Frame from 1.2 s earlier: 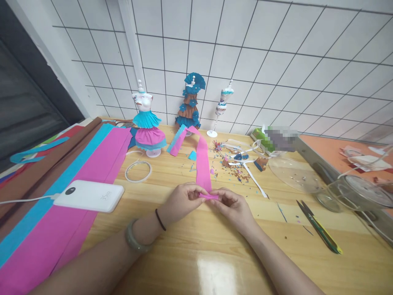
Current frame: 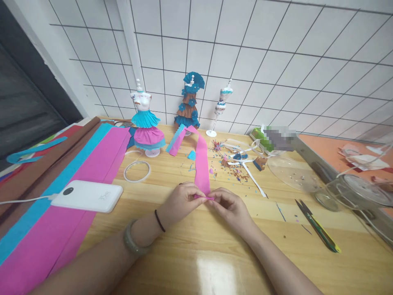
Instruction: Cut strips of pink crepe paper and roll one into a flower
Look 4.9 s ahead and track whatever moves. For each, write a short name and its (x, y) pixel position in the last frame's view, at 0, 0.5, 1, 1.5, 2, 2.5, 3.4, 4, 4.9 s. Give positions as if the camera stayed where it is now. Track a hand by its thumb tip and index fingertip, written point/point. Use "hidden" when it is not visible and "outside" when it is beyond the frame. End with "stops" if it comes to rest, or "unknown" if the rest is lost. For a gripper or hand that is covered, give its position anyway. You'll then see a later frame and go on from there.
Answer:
left hand: (207, 198)/(208, 201) (204, 195)/(206, 196) (203, 196)/(205, 194) (201, 194)/(205, 193) (200, 195)/(206, 194) (205, 196)/(202, 191) (205, 198)/(207, 195) (206, 199)/(208, 202) (201, 192)/(206, 191)

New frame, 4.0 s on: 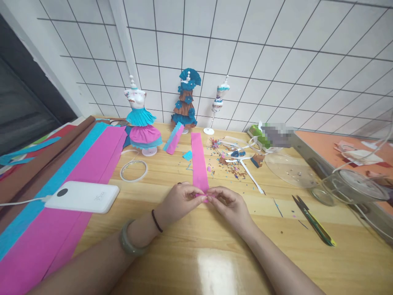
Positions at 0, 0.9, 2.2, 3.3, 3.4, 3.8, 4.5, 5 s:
left hand: (204, 197)/(206, 200) (199, 191)/(204, 189) (201, 193)/(203, 195) (199, 193)/(202, 193) (199, 193)/(202, 192) (199, 191)/(202, 190) (199, 193)/(204, 193) (203, 195)/(200, 196)

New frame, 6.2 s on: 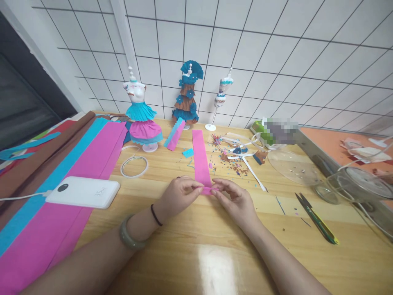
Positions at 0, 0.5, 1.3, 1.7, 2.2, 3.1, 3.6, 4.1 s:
long pink crepe paper strip: (201, 166) (200, 166) (200, 166) (201, 166) (201, 166) (200, 165) (219, 191) (239, 183)
left hand: (201, 189)/(206, 190) (198, 187)/(204, 183) (201, 190)/(204, 187) (201, 190)/(204, 191) (204, 192)/(206, 194) (205, 193)/(206, 191) (205, 201)/(209, 200) (174, 162)/(182, 157)
right hand: (213, 192)/(211, 181) (213, 192)/(209, 191) (210, 193)/(207, 189) (210, 193)/(207, 193) (209, 195)/(205, 194) (211, 195)/(206, 195) (260, 175)/(257, 174) (347, 211)/(332, 218)

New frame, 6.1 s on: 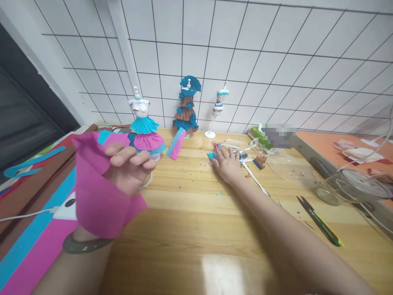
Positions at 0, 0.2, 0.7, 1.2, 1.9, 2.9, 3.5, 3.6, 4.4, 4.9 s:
long pink crepe paper strip: (101, 197) (117, 193) (141, 184) (144, 186) (157, 190) (197, 166) (192, 170) (193, 171) stops
left hand: (92, 132)/(110, 153) (119, 143)/(125, 154) (139, 152)/(145, 158) (143, 153)/(149, 160) (160, 158)/(162, 162) (171, 172)/(173, 174) (205, 194)/(204, 196) (208, 198)/(208, 200) (206, 196)/(207, 195) (203, 196)/(207, 196)
right hand: (211, 160)/(215, 151) (191, 205)/(187, 184) (204, 177)/(207, 163) (204, 185)/(203, 168) (166, 223)/(152, 197) (201, 164)/(194, 154) (208, 201)/(205, 187) (209, 202)/(206, 192) (216, 197)/(213, 193) (217, 197)/(214, 196)

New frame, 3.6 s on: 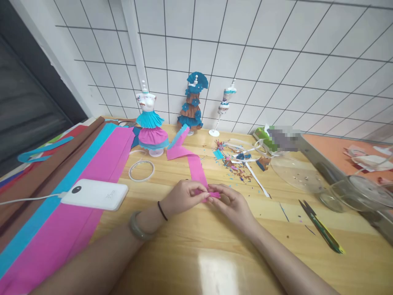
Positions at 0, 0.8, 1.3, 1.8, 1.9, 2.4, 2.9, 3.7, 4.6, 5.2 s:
right hand: (210, 199)/(207, 189) (217, 195)/(214, 191) (218, 194)/(215, 193) (218, 196)/(215, 195) (217, 197)/(214, 196) (219, 196)/(214, 187) (215, 201)/(212, 191) (216, 200)/(212, 191) (217, 197)/(211, 195) (215, 198)/(212, 192)

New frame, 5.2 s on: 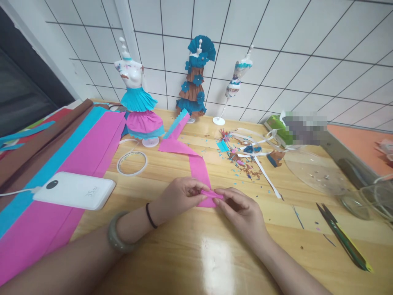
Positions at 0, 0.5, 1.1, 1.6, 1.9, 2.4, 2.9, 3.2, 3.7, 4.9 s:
left hand: (207, 197)/(210, 193) (205, 194)/(208, 195) (207, 199)/(210, 201) (205, 196)/(207, 196) (206, 196)/(208, 195) (204, 195)/(209, 195) (200, 196)/(210, 195) (201, 194)/(209, 193) (203, 193)/(209, 195) (211, 204)/(213, 203)

